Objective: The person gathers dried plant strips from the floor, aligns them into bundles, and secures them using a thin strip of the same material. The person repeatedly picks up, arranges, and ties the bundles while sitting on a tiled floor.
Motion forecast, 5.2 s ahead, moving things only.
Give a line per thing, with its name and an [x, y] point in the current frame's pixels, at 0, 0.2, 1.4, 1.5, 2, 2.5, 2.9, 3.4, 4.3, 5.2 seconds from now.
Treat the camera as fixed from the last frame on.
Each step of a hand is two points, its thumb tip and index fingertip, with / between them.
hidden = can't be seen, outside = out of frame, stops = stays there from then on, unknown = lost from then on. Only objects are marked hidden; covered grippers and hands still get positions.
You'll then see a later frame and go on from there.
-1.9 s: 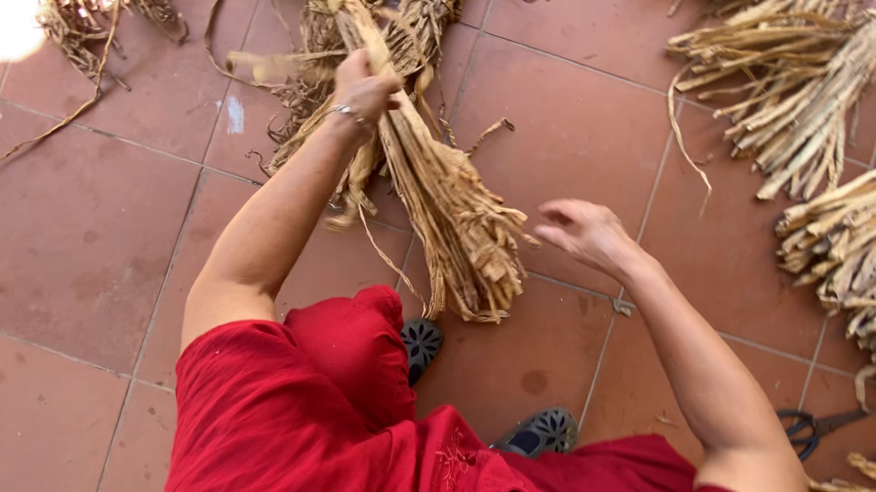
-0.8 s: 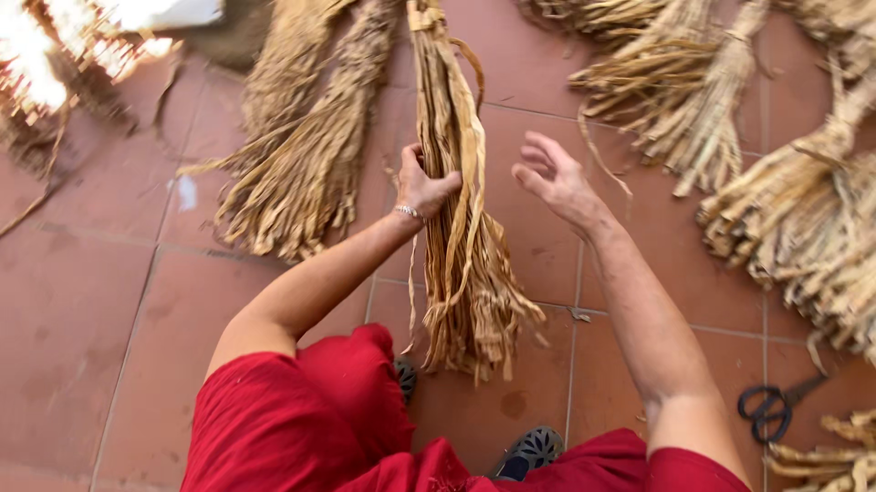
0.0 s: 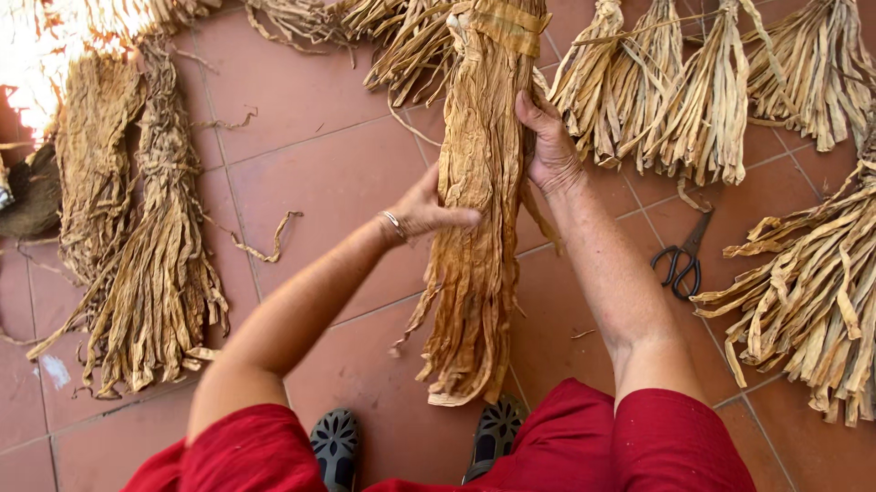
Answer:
large golden bundle of dried strips: [483, 171] [489, 175] [485, 205] [483, 207] [484, 211] [479, 225] [480, 232] [478, 241] [479, 241] [477, 256]
left hand: [475, 214]/[461, 163] [501, 221]/[494, 179] [483, 204]/[487, 177] [481, 197]/[485, 182] [454, 174]/[465, 187] [483, 218]/[476, 207] [461, 205]/[466, 197] [489, 242]/[477, 215] [480, 263]/[459, 205] [468, 286]/[456, 235]
right hand: [521, 98]/[506, 82] [542, 90]/[540, 77] [519, 181]/[522, 146] [523, 183]/[525, 143] [524, 188]/[529, 166] [527, 193]/[542, 156] [533, 209]/[536, 175] [512, 202]/[511, 172] [513, 202]/[526, 167] [509, 196]/[560, 162]

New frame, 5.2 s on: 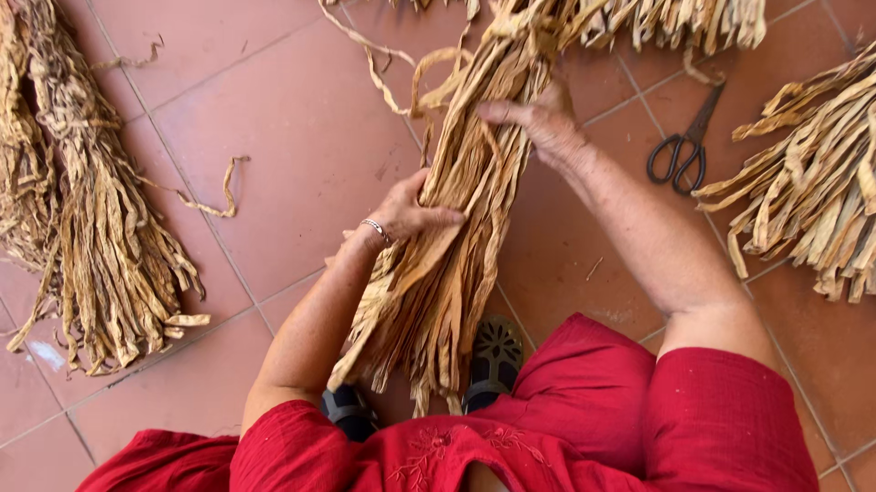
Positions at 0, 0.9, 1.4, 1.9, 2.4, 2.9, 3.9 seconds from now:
large golden bundle of dried strips: [465, 184] [444, 192] [445, 181] [443, 214] [435, 208] [439, 219] [441, 222]
left hand: [463, 222]/[439, 163] [388, 125]/[381, 117] [322, 136]/[308, 139] [357, 148]/[345, 137] [468, 258]/[441, 231] [376, 234]/[363, 229] [396, 247]/[393, 244]
right hand: [483, 106]/[541, 38] [472, 153]/[506, 120] [503, 153]/[505, 134] [488, 173]/[511, 121] [475, 225]/[498, 194] [549, 186]/[553, 178] [456, 262]/[467, 258]

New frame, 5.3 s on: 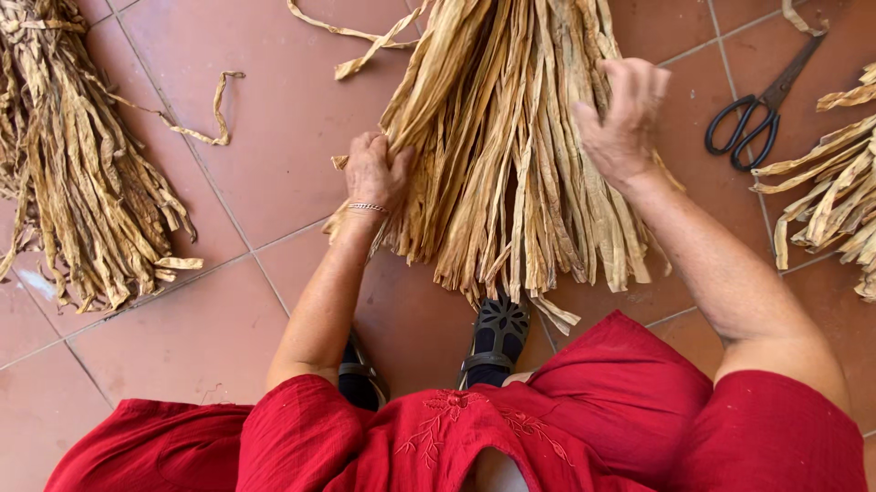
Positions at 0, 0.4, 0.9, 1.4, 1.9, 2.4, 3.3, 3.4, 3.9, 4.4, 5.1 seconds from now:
large golden bundle of dried strips: [506, 123] [531, 109] [521, 113] [520, 131] [500, 133] [530, 112] [798, 282] [782, 270] [819, 266] outside outside
left hand: [410, 148]/[391, 145] [456, 161]/[424, 138] [380, 160]/[382, 165] [412, 159]/[404, 162] [385, 181]/[319, 125] [419, 197]/[400, 162] [629, 287]/[625, 255] [596, 270]/[588, 244] [581, 282]/[587, 248] [518, 249]/[515, 236] [498, 250]/[495, 236]
right hand: [568, 101]/[587, 86] [441, 134]/[463, 117] [478, 136]/[483, 119] [457, 144]/[473, 136] [539, 121]/[590, 70] [462, 212]/[514, 180] [769, 356]/[787, 345] [761, 340]/[793, 336] [606, 242]/[622, 213] [724, 157]/[735, 146] [682, 226]/[686, 233]

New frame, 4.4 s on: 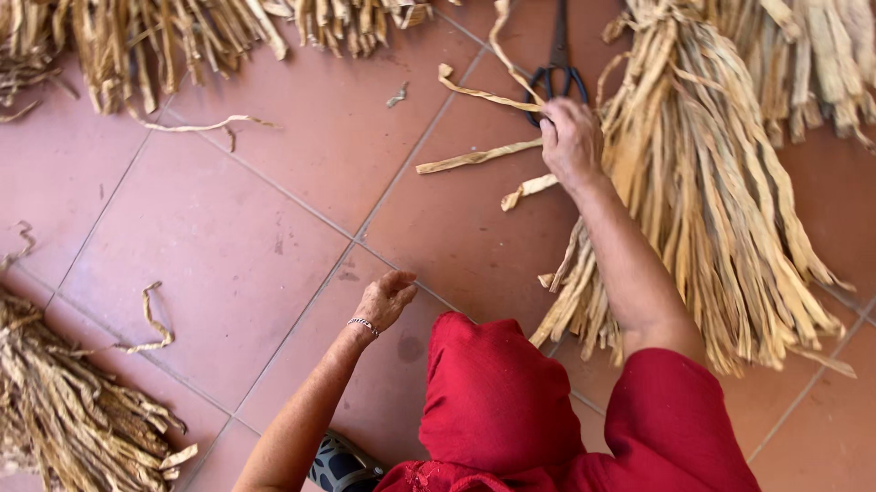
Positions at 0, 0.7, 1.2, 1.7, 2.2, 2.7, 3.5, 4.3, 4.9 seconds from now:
darker bundle of thin dried strips: [68, 403] [68, 403] [68, 403] [193, 399] [202, 388] [213, 387] [189, 487] outside outside
black scissors: [558, 68] [558, 68] [605, 88] [472, 231] [358, 367] [408, 356] stops
left hand: [411, 290]/[409, 277] [382, 302]/[380, 289] [322, 379]/[318, 360] [222, 364]/[182, 362] [233, 348]/[159, 367] [282, 330]/[236, 312] [338, 305]/[337, 276] [292, 254]/[286, 245] [276, 255]/[267, 241]
right hand: [543, 127]/[552, 112] [550, 201]/[559, 204] [599, 128]/[620, 107] [526, 234]/[521, 214] [430, 352]/[415, 344] [338, 311]/[344, 262] [341, 276]/[356, 200] [437, 228]/[435, 208] [555, 83]/[563, 31]

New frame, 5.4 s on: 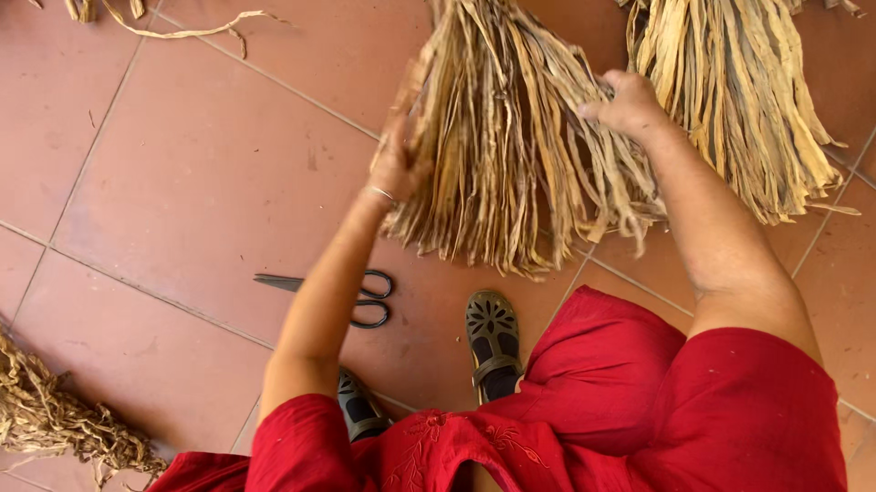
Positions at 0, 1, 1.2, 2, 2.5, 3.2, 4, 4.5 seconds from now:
darker bundle of thin dried strips: [506, 144] [380, 174] [461, 147] stops
slim bundle of crinkled dried strips: [62, 417] [62, 417] [62, 417] outside [214, 283] [247, 93] [270, 132] [286, 60]
left hand: [428, 164]/[411, 111] [147, 214]/[127, 211] [46, 258]/outside [344, 156]/[350, 143] [293, 205]/[245, 94] [341, 121]/[318, 54] [338, 137]/[338, 106] [259, 109]/[199, 67]
right hand: [582, 113]/[592, 98] [551, 98]/[544, 36] [542, 81]/[531, 34] [382, 167]/[373, 110] [582, 89]/[548, 38] [387, 94]/[412, 43] [419, 80]/[457, 32] [428, 63]/[437, 42]

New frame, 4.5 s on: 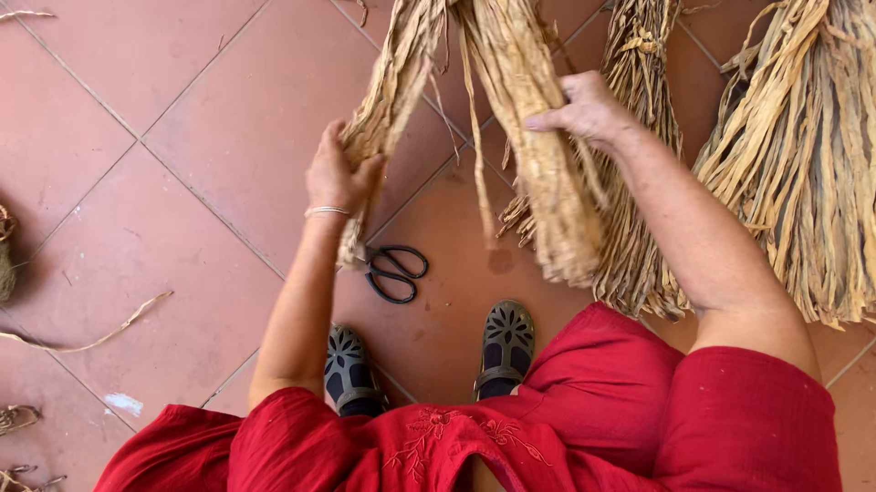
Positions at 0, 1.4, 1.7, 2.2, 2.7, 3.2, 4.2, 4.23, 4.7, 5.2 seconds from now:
slim bundle of crinkled dried strips: [479, 96] [481, 154] [467, 164] [476, 122] [472, 147] [460, 129] [510, 150] [512, 148] [498, 164] [499, 197]
left hand: [381, 158]/[342, 123] [503, 195]/[486, 195] [506, 202]/[498, 197] [467, 184]/[458, 179] [437, 169]/[436, 180] [379, 164]/[379, 167] [478, 179]/[418, 119] [481, 179]/[415, 112] [434, 151]/[433, 147] [443, 135]/[440, 130]
right hand: [531, 125]/[537, 110] [494, 176]/[497, 162] [486, 185]/[500, 174] [521, 155]/[544, 144] [524, 132]/[534, 114] [580, 128]/[590, 108] [523, 113]/[580, 80] [524, 112]/[580, 80] [527, 122]/[576, 80] [506, 136]/[525, 100]

